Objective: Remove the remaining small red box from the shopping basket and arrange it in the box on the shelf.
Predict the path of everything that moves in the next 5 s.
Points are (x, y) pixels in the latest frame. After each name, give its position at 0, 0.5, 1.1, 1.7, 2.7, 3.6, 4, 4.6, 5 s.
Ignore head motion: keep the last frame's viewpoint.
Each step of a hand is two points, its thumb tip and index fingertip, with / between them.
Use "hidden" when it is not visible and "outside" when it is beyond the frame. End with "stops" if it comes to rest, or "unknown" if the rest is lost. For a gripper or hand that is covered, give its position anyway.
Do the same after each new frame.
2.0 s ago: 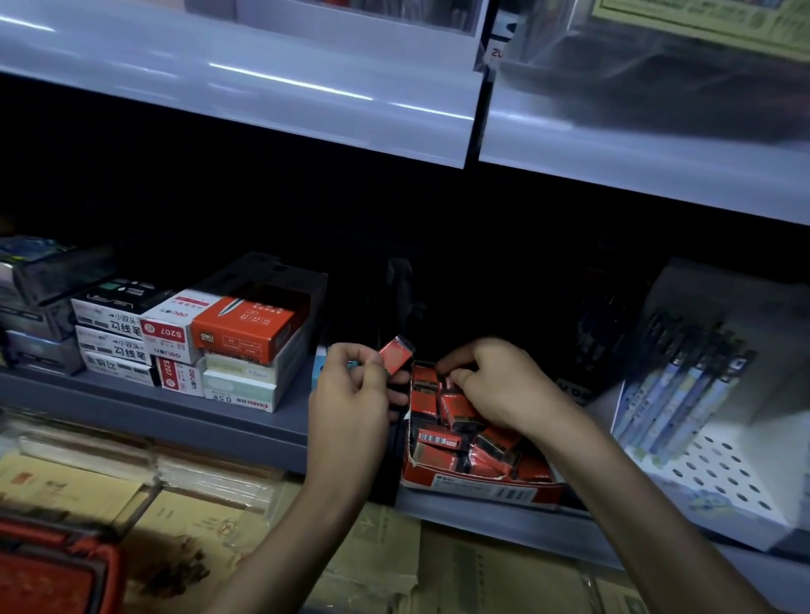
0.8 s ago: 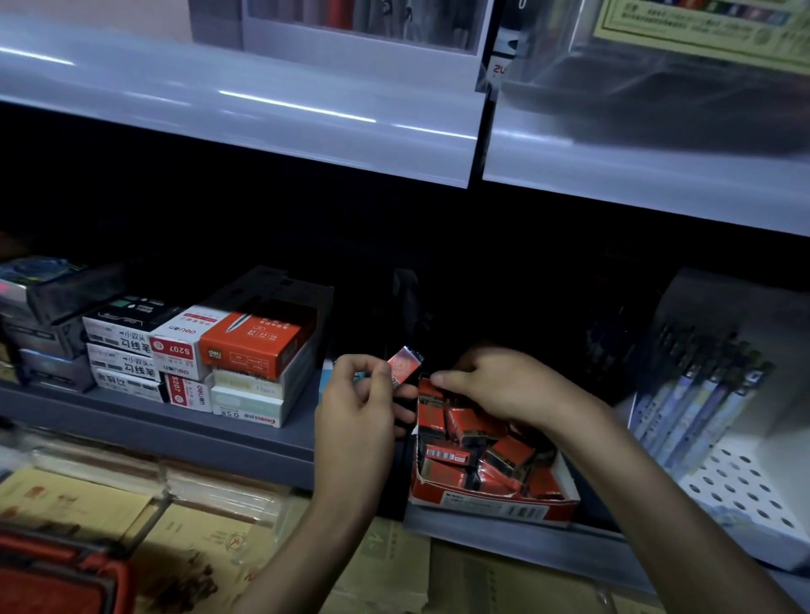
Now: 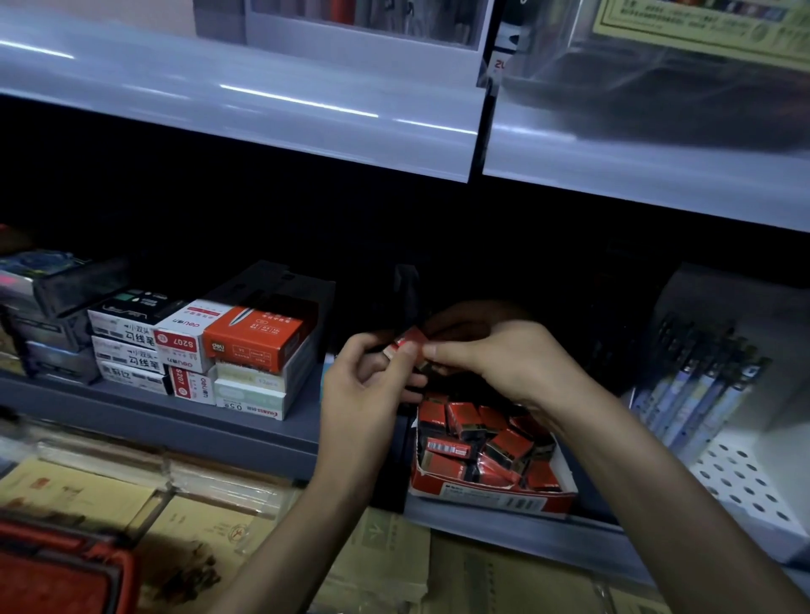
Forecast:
small red box: (404, 342) (385, 343) (388, 342) (390, 343) (402, 352) (396, 352) (397, 353) (400, 356) (402, 359)
small red box: (416, 351) (396, 354) (398, 354) (398, 354) (419, 355) (433, 379) stops
left hand: (405, 344)/(405, 347) (389, 344)/(378, 343) (388, 347)/(378, 341) (388, 346)/(379, 343) (412, 352)/(401, 346) (386, 352)/(388, 351) (387, 353)/(390, 352) (390, 354)/(394, 350) (394, 358)/(398, 354)
right hand: (423, 351)/(423, 337) (441, 391)/(442, 387) (443, 374)/(454, 356) (432, 364)/(432, 350) (427, 326)/(430, 344) (438, 360)/(435, 347) (436, 363)/(435, 352) (425, 366)/(454, 367) (445, 375)/(450, 369)

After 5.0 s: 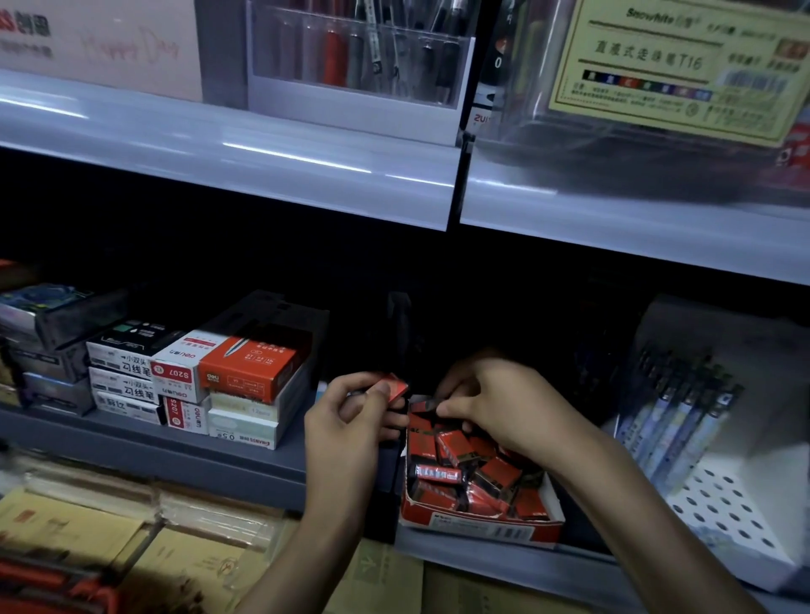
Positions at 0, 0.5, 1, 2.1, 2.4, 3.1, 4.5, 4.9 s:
small red box: (392, 387) (394, 389) (395, 390) (400, 390) (414, 387) (452, 413) (445, 390) (407, 378)
left hand: (385, 387)/(389, 383) (384, 388)/(388, 383) (384, 389)/(390, 384) (392, 388)/(395, 381) (410, 388)/(408, 382) (379, 391)/(401, 387) (440, 397)/(442, 382) (404, 381)/(404, 385)
right hand: (435, 403)/(440, 397) (437, 405)/(422, 408) (467, 408)/(429, 426) (440, 421)/(441, 403) (433, 362)/(435, 380) (456, 391)/(451, 383) (462, 385)/(458, 374) (470, 452)/(463, 425)

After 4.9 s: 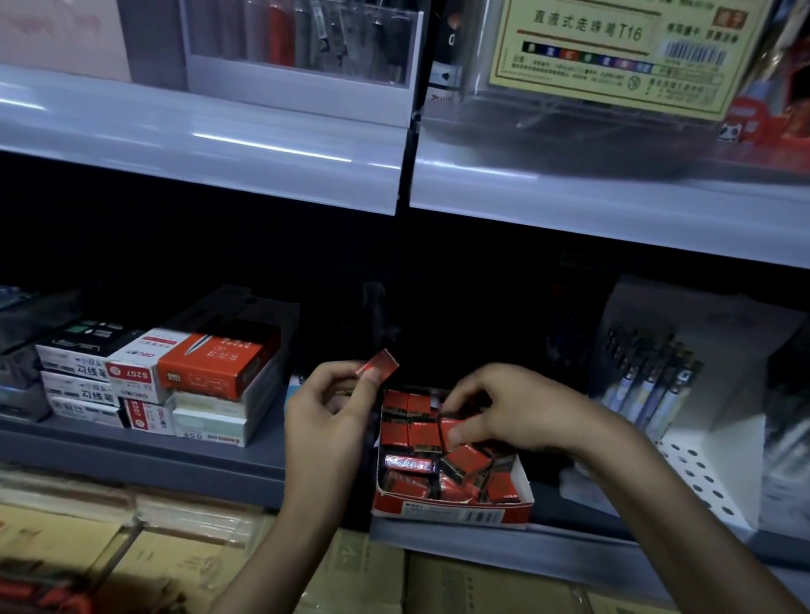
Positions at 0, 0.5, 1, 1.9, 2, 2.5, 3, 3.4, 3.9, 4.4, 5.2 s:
small red box: (377, 368) (393, 364) (367, 363) (365, 366) (367, 367) (370, 370) (373, 374) (378, 375) (382, 376) (375, 374) (370, 379)
small red box: (452, 433) (414, 378) (387, 375) (384, 378) (385, 379) (388, 382) (390, 386) (396, 388) (403, 390) (397, 388) (388, 393)
small red box: hidden hidden hidden hidden hidden hidden hidden hidden (534, 430) (518, 436) (494, 444)
left hand: (374, 372)/(374, 375) (397, 374)/(396, 362) (373, 375)/(367, 370) (371, 375)/(365, 372) (372, 376)/(366, 372) (375, 378)/(370, 375) (379, 383)/(373, 377) (383, 388)/(376, 378) (383, 390)/(378, 377) (376, 386)/(372, 375) (370, 393)/(366, 378)
right hand: (442, 439)/(437, 412) (426, 370)/(425, 364) (477, 385)/(436, 401) (488, 399)/(428, 403) (486, 399)/(427, 402) (495, 398)/(430, 390) (440, 420)/(440, 399) (496, 400)/(478, 386) (486, 478)/(465, 445) (537, 450)/(502, 407) (493, 458)/(496, 426)

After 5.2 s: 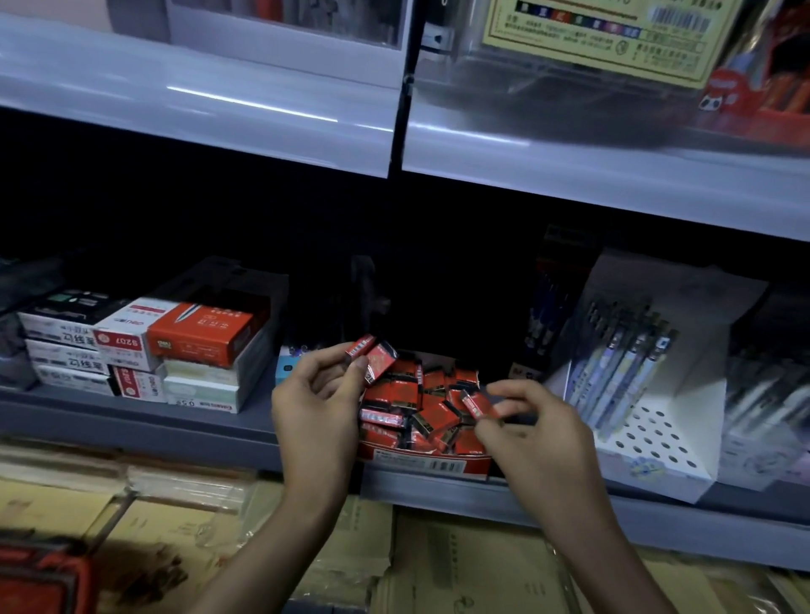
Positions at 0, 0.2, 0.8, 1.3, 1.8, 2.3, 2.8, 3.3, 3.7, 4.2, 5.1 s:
small red box: (480, 406) (481, 415) (495, 415) (482, 342) (458, 368) (448, 351) (445, 359) (443, 368) (432, 382) (428, 381) (439, 362)
left hand: (361, 361)/(357, 347) (365, 370)/(359, 355) (354, 372)/(349, 362) (361, 347)/(354, 339) (363, 344)/(355, 341) (359, 342)/(352, 339) (361, 344)/(356, 340) (360, 346)/(355, 341) stops
right hand: (478, 421)/(482, 391) (477, 429)/(481, 396) (494, 431)/(489, 408) (466, 356)/(474, 372) (446, 382)/(449, 387) (408, 370)/(434, 366) (406, 387)/(428, 385) (434, 354)/(464, 371) (434, 373)/(456, 375) (432, 364)/(446, 380) (438, 376)/(443, 362)

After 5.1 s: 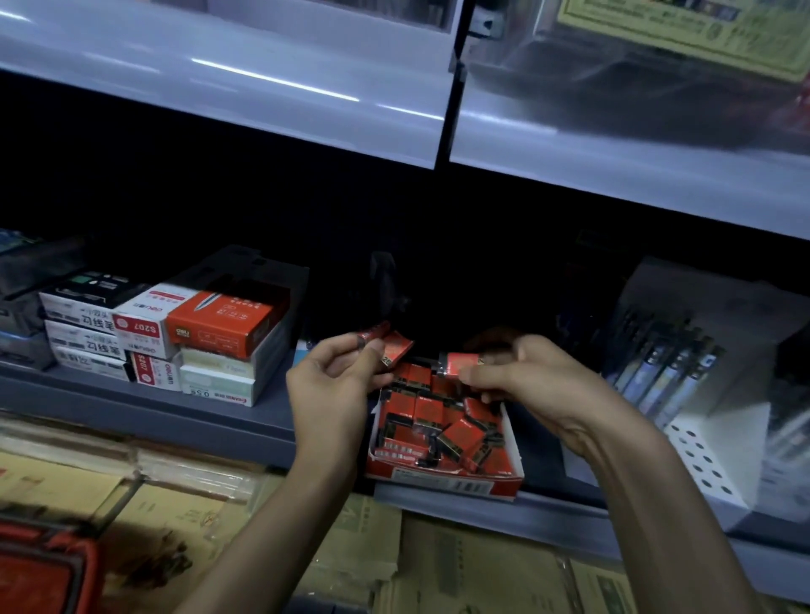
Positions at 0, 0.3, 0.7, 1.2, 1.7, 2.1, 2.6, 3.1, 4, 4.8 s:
small red box: (461, 366) (462, 366) (456, 372) (449, 380) (444, 377) stops
right hand: (459, 381)/(464, 366) (466, 370)/(472, 347) (462, 365)/(467, 352) (437, 381)/(466, 378) (460, 363)/(449, 367) (452, 374)/(451, 372) (459, 357)/(453, 357) (480, 369)/(498, 375) (518, 386)/(508, 401) (494, 383)/(499, 404)

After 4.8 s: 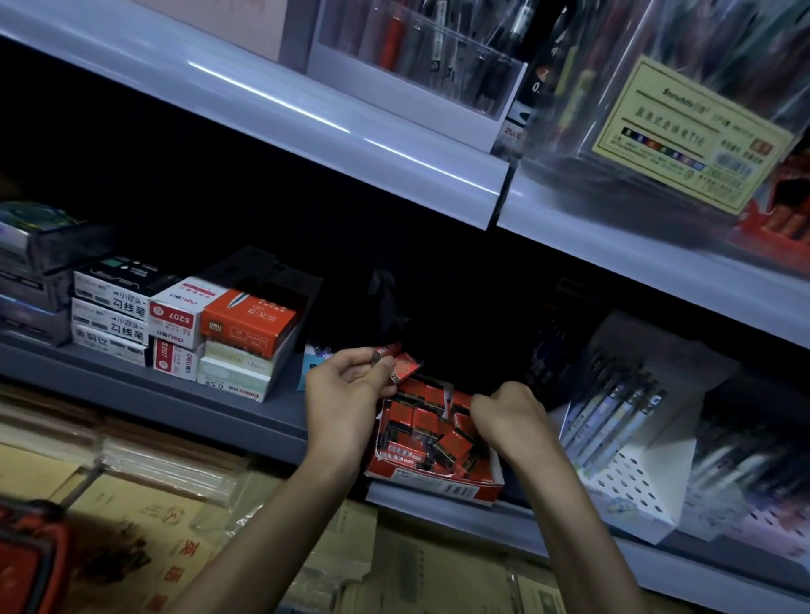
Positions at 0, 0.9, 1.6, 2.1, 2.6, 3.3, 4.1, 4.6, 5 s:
small red box: (387, 352) (390, 354) (395, 355) (394, 355) (396, 356) (412, 348) (415, 351) stops
small red box: (404, 367) (406, 368) (410, 371) (408, 372) (410, 373) (427, 367) (478, 398) (470, 404) (471, 405)
small red box: (462, 401) (454, 396) (456, 398) (473, 372) (461, 400) (457, 400) stops
left hand: (389, 359)/(380, 353) (392, 360)/(386, 357) (395, 364)/(392, 359) (397, 365)/(392, 358) (398, 367)/(395, 361) (412, 366)/(409, 352) (413, 363)/(411, 354) stops
right hand: (481, 401)/(485, 420) (448, 389)/(469, 401) (447, 387)/(483, 402) (483, 374)/(477, 368) (463, 384)/(463, 375) (445, 363)/(444, 361) (491, 384)/(486, 368) (472, 395)/(469, 380) (473, 397)/(467, 385)

